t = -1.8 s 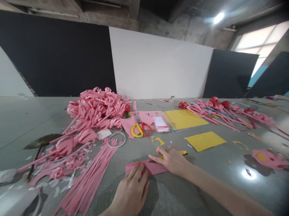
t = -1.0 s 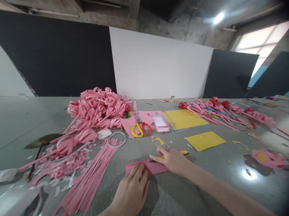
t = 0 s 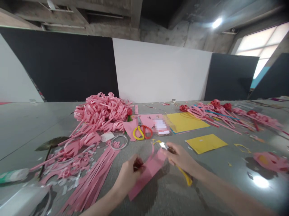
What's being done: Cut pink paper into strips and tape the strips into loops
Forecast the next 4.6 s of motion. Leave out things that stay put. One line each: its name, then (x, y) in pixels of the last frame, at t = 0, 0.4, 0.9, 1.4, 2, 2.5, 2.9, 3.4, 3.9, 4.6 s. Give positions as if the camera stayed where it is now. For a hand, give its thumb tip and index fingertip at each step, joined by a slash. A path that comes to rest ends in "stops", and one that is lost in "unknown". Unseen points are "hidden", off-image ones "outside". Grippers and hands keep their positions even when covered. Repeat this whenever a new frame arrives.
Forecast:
pink paper piece: (149, 172) (155, 180) (154, 182) (155, 180) (154, 176) (151, 177) (145, 176) (149, 167) (160, 170) (157, 171)
yellow utility knife: (178, 166) (173, 180) (173, 181) (173, 182) (173, 180) (174, 176) (183, 166) (187, 170) (169, 147) (171, 158)
left hand: (143, 167)/(143, 167) (155, 171)/(155, 169) (154, 168)/(154, 171) (152, 168)/(152, 172) (152, 167)/(152, 171) (148, 163)/(148, 169) (144, 166)/(144, 170) (137, 179)/(143, 174) (145, 182)/(151, 175) (145, 182)/(150, 177)
right hand: (162, 150)/(166, 155) (158, 166)/(163, 160) (157, 170)/(157, 153) (157, 170)/(156, 155) (158, 165)/(159, 151) (161, 156)/(162, 144) (167, 153)/(165, 152) (169, 161)/(171, 161) (169, 147)/(168, 147) (161, 163)/(151, 159)

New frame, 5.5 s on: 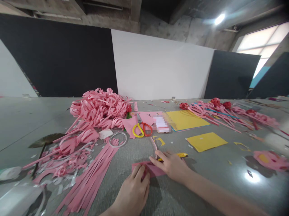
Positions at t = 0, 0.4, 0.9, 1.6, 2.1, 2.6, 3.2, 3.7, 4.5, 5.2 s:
pink paper piece: (157, 170) (157, 170) (157, 170) (157, 169) (157, 169) (157, 169) (157, 169) (152, 176) (155, 176) (155, 170)
yellow utility knife: (173, 157) (172, 157) (173, 157) (173, 157) (174, 157) (174, 156) (166, 147) (179, 181) (177, 182) (177, 179)
left hand: (144, 181)/(150, 175) (144, 182)/(150, 175) (144, 181)/(150, 176) (144, 181)/(150, 174) (144, 182)/(150, 173) (145, 181)/(151, 174) (140, 175)/(150, 173) (149, 166)/(151, 164) (150, 166)/(150, 171) (147, 164)/(147, 169)
right hand: (161, 162)/(151, 158) (160, 163)/(150, 158) (160, 162)/(151, 158) (161, 161)/(153, 159) (162, 161)/(154, 158) (163, 161)/(155, 159) (166, 148)/(162, 146) (157, 166)/(161, 162) (161, 166)/(162, 160) (162, 164)/(165, 160)

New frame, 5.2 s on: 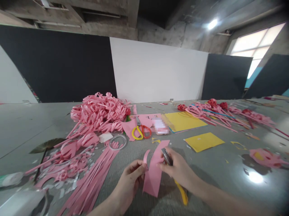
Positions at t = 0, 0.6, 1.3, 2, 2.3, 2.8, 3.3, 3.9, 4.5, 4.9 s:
pink paper piece: (154, 171) (152, 173) (153, 178) (161, 172) stops
yellow utility knife: (175, 179) (176, 176) (165, 166) (174, 157) (172, 159) stops
left hand: (146, 165)/(146, 169) (147, 171)/(148, 169) (140, 174)/(150, 169) (149, 190)/(150, 178) stops
right hand: (161, 164)/(164, 161) (160, 160)/(159, 154) (163, 170)/(164, 170) (163, 159)/(164, 152) (162, 160)/(160, 160) (162, 164)/(157, 164) (161, 164)/(152, 161) stops

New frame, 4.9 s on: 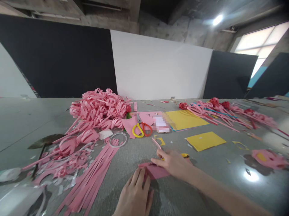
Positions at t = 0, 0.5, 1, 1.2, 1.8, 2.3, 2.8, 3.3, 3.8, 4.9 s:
yellow utility knife: (172, 158) (173, 157) (174, 157) (174, 157) (175, 156) (180, 163) (178, 178) stops
left hand: (150, 189)/(151, 177) (150, 189)/(151, 177) (150, 189)/(151, 177) (150, 189)/(151, 177) (150, 189)/(150, 176) (147, 187)/(150, 175) (150, 167)/(153, 164) (152, 161)/(152, 162) (153, 161)/(153, 163) (148, 162)/(151, 165)
right hand: (160, 162)/(152, 160) (161, 161)/(154, 160) (162, 162)/(155, 160) (161, 162)/(155, 160) (162, 161)/(157, 161) (164, 152)/(162, 154) (163, 153)/(163, 157) (163, 153)/(164, 157) (162, 155)/(163, 158) (160, 154)/(159, 159)

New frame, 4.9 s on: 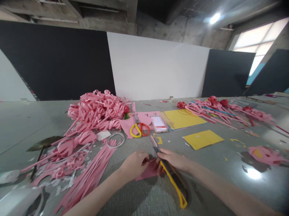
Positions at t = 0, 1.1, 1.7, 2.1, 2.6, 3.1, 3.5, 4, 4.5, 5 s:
yellow utility knife: (173, 176) (173, 177) (173, 178) (174, 178) (173, 177) (173, 174) (166, 155) (165, 161) (163, 159) (162, 158)
left hand: (145, 162)/(148, 165) (148, 161)/(149, 163) (147, 158)/(146, 161) (146, 159)/(143, 163) (141, 165)/(144, 163) (140, 183)/(144, 174) (139, 184)/(143, 177) (139, 186)/(142, 179) (139, 184)/(143, 177) (140, 183)/(144, 175)
right hand: (156, 154)/(156, 158) (157, 155)/(153, 154) (156, 155)/(152, 156) (156, 155)/(153, 156) (156, 155)/(155, 158) (156, 153)/(155, 159) (153, 159)/(141, 154) (151, 167)/(139, 161) (152, 164)/(139, 160) (151, 164)/(139, 161)

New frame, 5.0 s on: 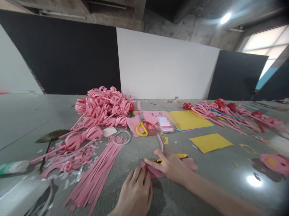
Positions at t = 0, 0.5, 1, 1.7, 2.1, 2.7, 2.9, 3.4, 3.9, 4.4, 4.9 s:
right hand: (159, 163)/(147, 160) (159, 162)/(157, 161) (159, 163)/(156, 161) (160, 163)/(152, 158) (161, 162)/(153, 158) (161, 161)/(155, 159) (161, 162)/(155, 158) (161, 162)/(154, 159) (162, 161)/(157, 160) (162, 161)/(158, 161) (163, 161)/(160, 161)

